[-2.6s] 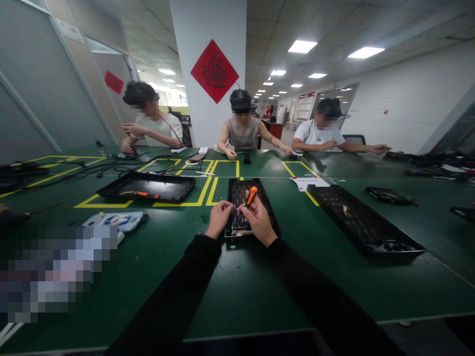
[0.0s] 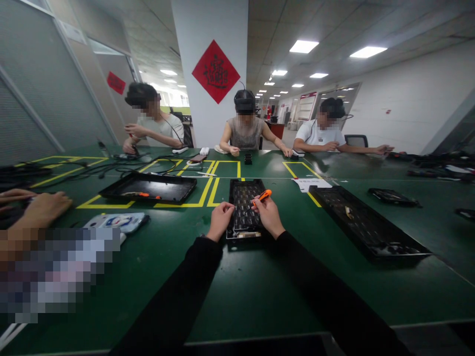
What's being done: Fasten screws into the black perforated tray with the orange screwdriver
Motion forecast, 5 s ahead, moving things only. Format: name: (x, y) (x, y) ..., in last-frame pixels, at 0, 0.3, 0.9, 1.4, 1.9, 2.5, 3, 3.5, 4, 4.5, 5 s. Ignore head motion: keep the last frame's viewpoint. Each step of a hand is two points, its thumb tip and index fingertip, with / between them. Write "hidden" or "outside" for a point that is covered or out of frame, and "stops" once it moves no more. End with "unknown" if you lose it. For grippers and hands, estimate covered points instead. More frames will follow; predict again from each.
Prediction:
orange and black screwdriver: (263, 197) (263, 196) (265, 197) (270, 199) (273, 200) (274, 200) (272, 199) (268, 199) stops
left hand: (233, 208)/(234, 209) (233, 208)/(234, 209) (233, 207)/(234, 209) (242, 214)/(244, 208) (243, 212)/(245, 209) stops
right hand: (256, 199)/(255, 199) (256, 199)/(256, 199) (257, 199)/(257, 198) (262, 200)/(260, 198) (266, 201)/(262, 199) (267, 201)/(263, 199) (265, 202)/(263, 202) (261, 203)/(260, 204) stops

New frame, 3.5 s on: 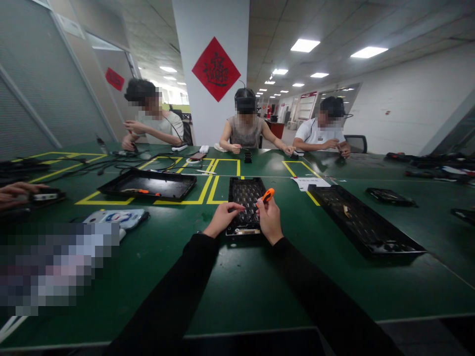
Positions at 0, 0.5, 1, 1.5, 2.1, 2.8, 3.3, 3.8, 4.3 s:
right hand: (261, 200)/(259, 201) (260, 201)/(258, 202) (260, 201)/(258, 201) (259, 200)/(257, 200) (268, 202)/(265, 200) (264, 202)/(262, 201) (261, 203)/(259, 202) (259, 202)/(259, 198) (261, 201)/(265, 190)

